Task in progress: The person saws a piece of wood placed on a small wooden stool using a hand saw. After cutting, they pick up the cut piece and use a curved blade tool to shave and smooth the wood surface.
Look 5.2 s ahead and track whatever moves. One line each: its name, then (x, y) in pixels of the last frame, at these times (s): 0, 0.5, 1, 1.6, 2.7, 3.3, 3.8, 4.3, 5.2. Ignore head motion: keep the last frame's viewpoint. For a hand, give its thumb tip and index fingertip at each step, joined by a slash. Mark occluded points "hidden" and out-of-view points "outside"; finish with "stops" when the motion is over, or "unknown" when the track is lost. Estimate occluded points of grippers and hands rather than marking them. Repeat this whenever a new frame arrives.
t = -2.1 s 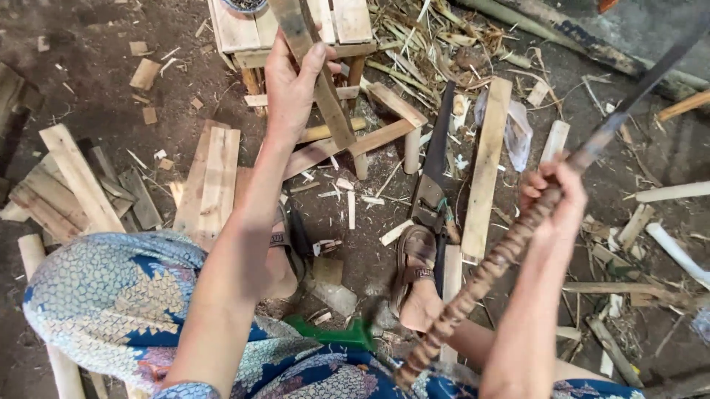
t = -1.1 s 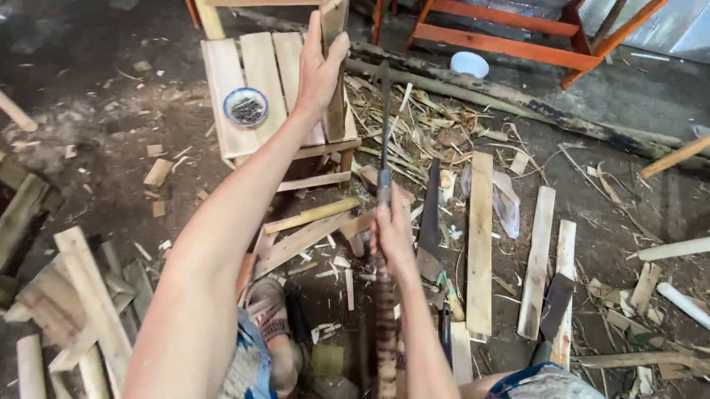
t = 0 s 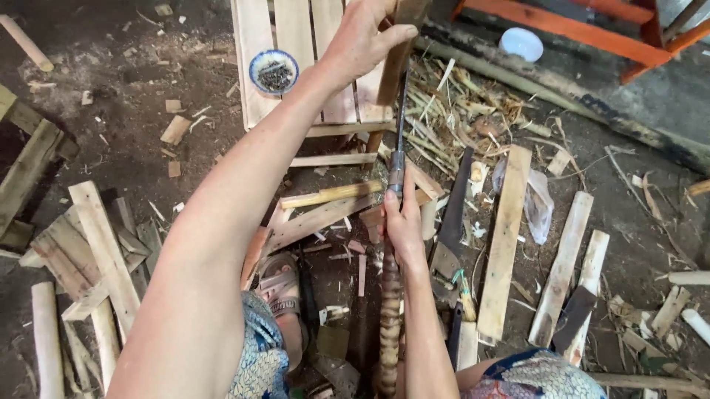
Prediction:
brown wooden slat: (398, 50) (410, 43) (415, 48) (406, 56) (408, 49) (414, 45) (418, 57) (411, 51) (410, 48)
left hand: (412, 30)/(412, 22) (420, 21)/outside (429, 27)/(422, 23) (420, 34)/(431, 23) (424, 28)/(424, 21) (426, 25)/(422, 23) (431, 41)/(428, 42) (426, 28)/(412, 30) (430, 28)/(431, 18)
right hand: (389, 194)/(410, 166) (394, 197)/(420, 167) (392, 197)/(414, 167) (391, 200)/(409, 169) (387, 195)/(411, 167) (392, 192)/(416, 161) (391, 199)/(410, 166) (396, 195)/(404, 165) (370, 213)/(373, 194)

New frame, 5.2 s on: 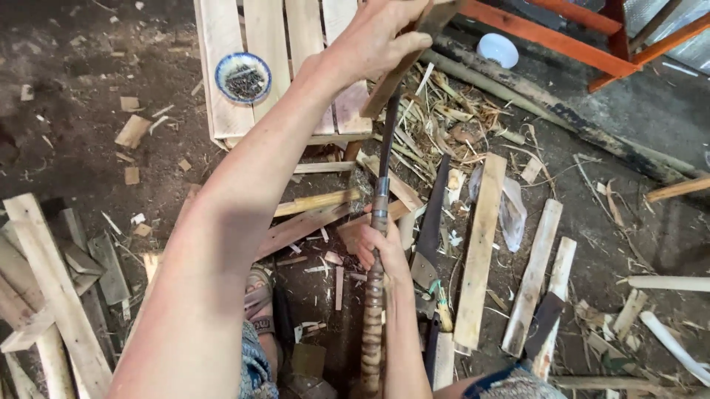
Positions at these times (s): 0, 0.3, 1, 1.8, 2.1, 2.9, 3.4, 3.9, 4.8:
curved billhook with long wooden handle: (380, 203) (388, 192) (383, 197) (387, 188) (378, 197) (387, 189) (376, 197) (397, 195) (400, 186)
left hand: (425, 39)/(427, 29) (421, 33)/(414, 22) (418, 32)/(437, 10) (416, 28)/(411, 28) (410, 35)/(417, 33) (407, 31)/outside (402, 31)/(413, 6) (410, 27)/(398, 25) (405, 21)/(401, 20)
right hand: (361, 231)/(364, 209) (364, 218)/(377, 200) (368, 225)/(369, 207) (364, 212)/(374, 200) (369, 222)/(368, 207) (365, 219)/(369, 211) (379, 208)/(362, 208) (393, 213)/(412, 181) (398, 197)/(417, 165)

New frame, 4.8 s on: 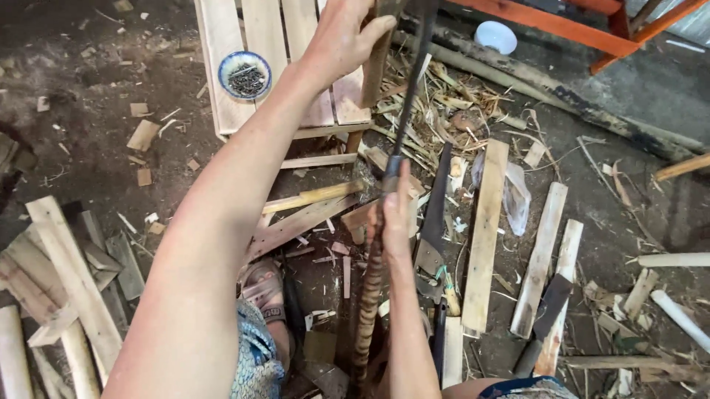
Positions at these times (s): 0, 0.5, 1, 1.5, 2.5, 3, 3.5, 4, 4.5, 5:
brown wooden slat: (378, 50) (378, 53) (383, 45) (380, 49) (397, 30) (419, 24) (417, 31) (380, 48) (400, 42) (416, 12)
curved billhook with long wooden handle: (390, 181) (395, 185) (374, 194) (385, 195) (376, 195) (365, 192) (370, 198) (369, 194) (365, 196) (378, 189)
left hand: (388, 19)/(384, 17) (386, 24)/(384, 26) (393, 23)/(396, 22) (388, 23)/(397, 20) outside/(415, 0) (419, 31)/(427, 22) (414, 36)/(435, 14) (380, 33)/(385, 39) (395, 41)/(403, 27) (407, 6)/outside
right hand: (388, 192)/(406, 160) (395, 198)/(411, 170) (378, 204)/(375, 179) (380, 208)/(395, 180) (367, 208)/(384, 178) (362, 204)/(379, 176) (365, 213)/(378, 188) (370, 199)/(376, 178) (362, 199)/(371, 177) (373, 203)/(392, 175)

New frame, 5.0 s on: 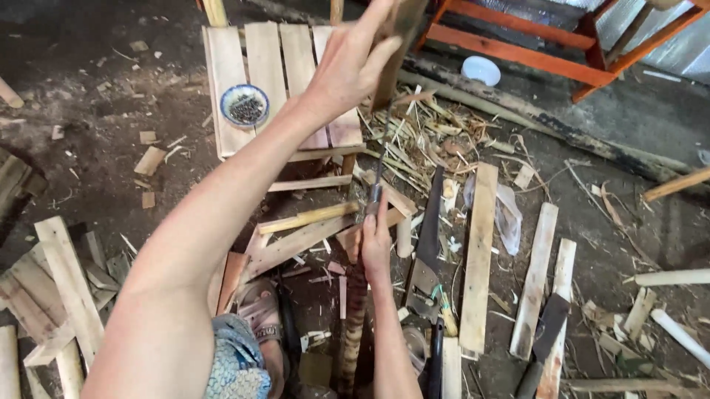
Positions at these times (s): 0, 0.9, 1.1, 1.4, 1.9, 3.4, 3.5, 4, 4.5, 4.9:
brown wooden slat: (399, 44) (359, 81) (359, 82) (358, 85) (343, 78) (339, 207) (351, 203) (357, 215) (363, 243) (365, 248)
curved billhook with long wooden handle: (374, 203) (358, 211) (358, 211) (371, 204) (395, 193) (446, 332) (452, 335) (447, 341) (398, 332) (375, 346)
left hand: (392, 40)/(400, 9) (391, 28)/(393, 30) (401, 28)/(400, 19) (405, 29)/(396, 12) (365, 19)/(364, 32) (271, 236)/(307, 226) (286, 257)/(302, 245) (292, 276)/(318, 260) (320, 267)/(344, 257) (323, 266)/(349, 254)
right hand: (369, 216)/(386, 190) (360, 217)/(359, 199) (357, 217)/(364, 196) (364, 210)/(376, 186) (389, 202)/(404, 176) (461, 312)/(431, 309) (460, 322)/(440, 319) (446, 348)/(432, 325) (399, 330)/(385, 324) (379, 348)/(374, 370)

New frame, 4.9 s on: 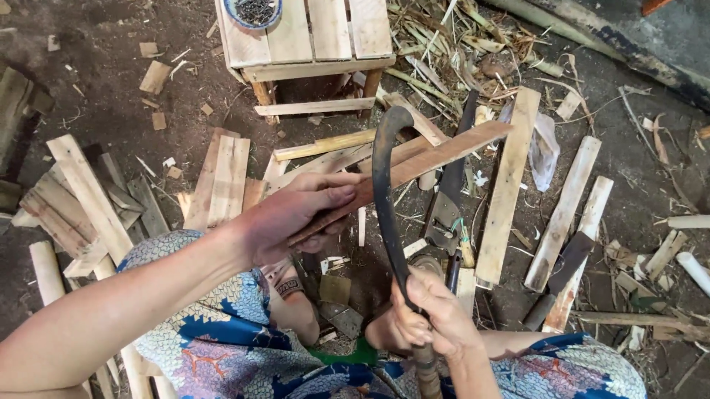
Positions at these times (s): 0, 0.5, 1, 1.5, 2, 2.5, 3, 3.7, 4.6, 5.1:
brown wooden slat: (399, 175) (395, 182) (396, 186) (404, 179) (400, 186) (388, 194) (385, 193) (394, 199) (392, 193) (404, 203)
curved billhook with long wooden handle: (403, 279) (400, 273) (395, 264) (404, 265) (409, 257) (453, 248) (401, 265) (444, 254) (442, 256) (430, 267)
left hand: (351, 192)/(379, 181) (350, 196)/(377, 193) (351, 201)/(379, 194) (358, 187)/(392, 187) (355, 202)/(386, 196) (349, 203)/(375, 191) (355, 201)/(382, 193) (355, 207)/(377, 195) (354, 208)/(378, 189) (364, 211)/(399, 205)
right hand: (407, 281)/(400, 302) (407, 270)/(409, 287) (411, 259)/(421, 273) (410, 272)/(406, 287) (423, 258)/(428, 278) (448, 247)/(450, 267) (398, 273)/(399, 290) (449, 249)/(441, 268) (444, 255)/(435, 269) (425, 271)/(420, 289)

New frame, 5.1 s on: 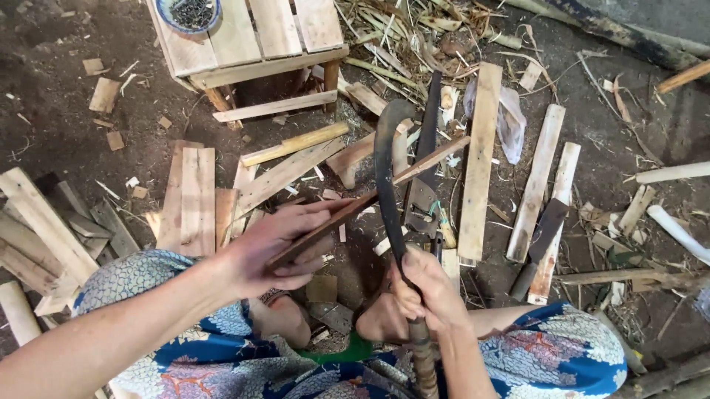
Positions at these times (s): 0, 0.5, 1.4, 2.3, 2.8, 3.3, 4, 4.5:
brown wooden slat: (366, 199) (372, 207) (370, 238) (327, 231) (330, 232) (328, 232) (324, 240) (323, 241)
curved billhook with long wooden handle: (402, 260) (404, 255) (446, 244) (428, 245) (413, 258) (418, 252) (394, 268) (389, 269)
left hand: (325, 212)/(363, 202) (332, 219)/(361, 213) (352, 253)/(377, 223) (324, 229)/(347, 204) (324, 228)/(351, 203) (321, 233)/(348, 207) (320, 233)/(352, 211) (322, 233)/(341, 213)
right hand: (397, 266)/(394, 283) (397, 254)/(394, 284) (455, 224)/(439, 206) (419, 250)/(420, 259) (416, 261)/(411, 275) (418, 256)/(413, 270) (400, 271)/(392, 284) (393, 264)/(386, 284)

